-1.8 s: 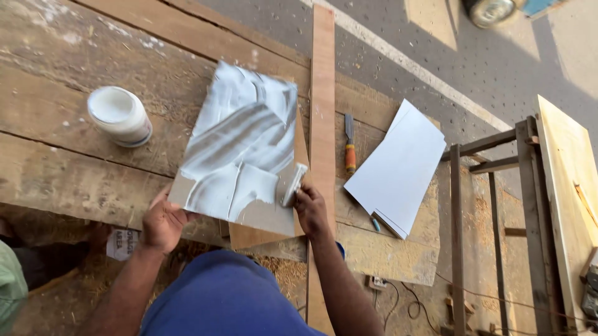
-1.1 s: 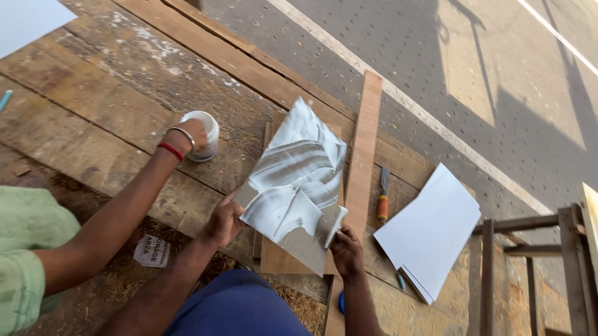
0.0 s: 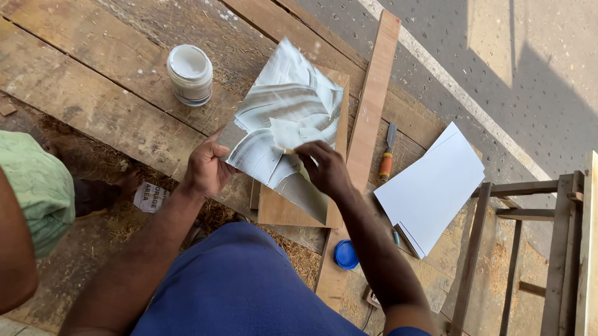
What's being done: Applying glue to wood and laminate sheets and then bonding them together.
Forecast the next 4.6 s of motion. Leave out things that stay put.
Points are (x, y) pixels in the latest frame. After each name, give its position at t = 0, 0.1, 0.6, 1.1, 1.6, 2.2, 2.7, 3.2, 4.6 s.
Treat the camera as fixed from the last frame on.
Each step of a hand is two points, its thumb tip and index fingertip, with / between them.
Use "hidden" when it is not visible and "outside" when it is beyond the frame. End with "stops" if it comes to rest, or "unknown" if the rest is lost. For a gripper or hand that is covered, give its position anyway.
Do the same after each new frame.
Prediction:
small flat glue spreader: (292, 151) (290, 165) (312, 225) (337, 136) (319, 175) (330, 142) (288, 147) (283, 210) (348, 200)
left hand: (223, 146)/(247, 126) (222, 144)/(244, 123) (222, 145)/(246, 126) (219, 144)/(241, 124) (213, 145)/(239, 123) (220, 160)/(242, 134) (230, 162)/(246, 132) (221, 160)/(240, 135) (228, 166)/(238, 136)
right hand: (299, 156)/(297, 151) (304, 171)/(301, 164) (326, 231)/(325, 224) (346, 140)/(346, 134) (333, 182)/(330, 176) (338, 147)/(339, 141) (299, 154)/(297, 147) (300, 215)/(297, 209) (355, 207)/(355, 199)

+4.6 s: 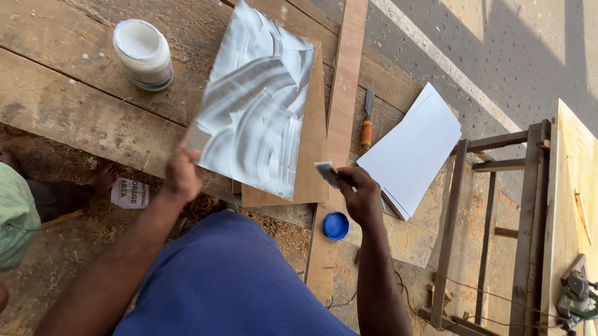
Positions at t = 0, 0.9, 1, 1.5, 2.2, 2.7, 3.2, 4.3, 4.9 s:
glue-coated laminate sheet: (258, 103) (274, 92) (267, 108) stops
small flat glue spreader: (328, 174) (271, 124) (254, 132) (229, 176) (273, 164) (325, 168) (343, 179) (312, 172) (283, 103)
left hand: (197, 149)/(204, 115) (213, 147)/(218, 148) (211, 146)/(212, 169) (195, 138)/(215, 149) (168, 148)/(196, 138) (260, 226)/(254, 223) (264, 225)/(250, 217) (198, 223)/(185, 224) (181, 167)/(180, 167)
right hand: (336, 181)/(335, 173) (276, 129)/(276, 123) (263, 142)/(261, 135) (241, 180)/(240, 177) (277, 168)/(276, 162) (328, 177)/(328, 169) (352, 191)/(350, 184) (324, 181)/(322, 174) (286, 108)/(286, 102)

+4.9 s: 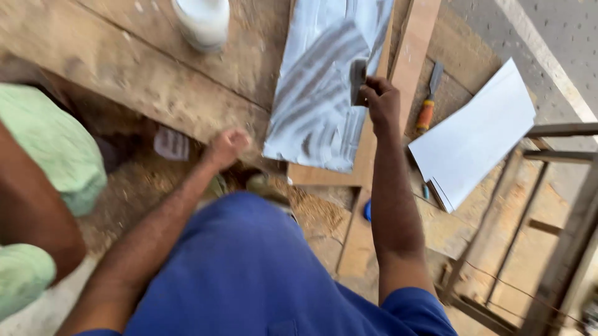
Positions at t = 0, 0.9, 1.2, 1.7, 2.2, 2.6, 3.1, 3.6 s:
small flat glue spreader: (358, 82) (344, 173) (329, 167) (321, 169) stops
left hand: (249, 140)/(245, 138) (285, 122)/(287, 110) (288, 113)/(284, 114) (289, 112)/(285, 111) (275, 97)/(275, 93) (241, 105)/(237, 105) (227, 118)/(223, 109) (227, 117)/(224, 108)
right hand: (364, 93)/(365, 85) (345, 181)/(348, 173) (331, 175)/(334, 169) (320, 176)/(320, 171) (348, 169)/(355, 169) (346, 170)/(355, 173) (346, 180)/(354, 177) (350, 191)/(350, 181)

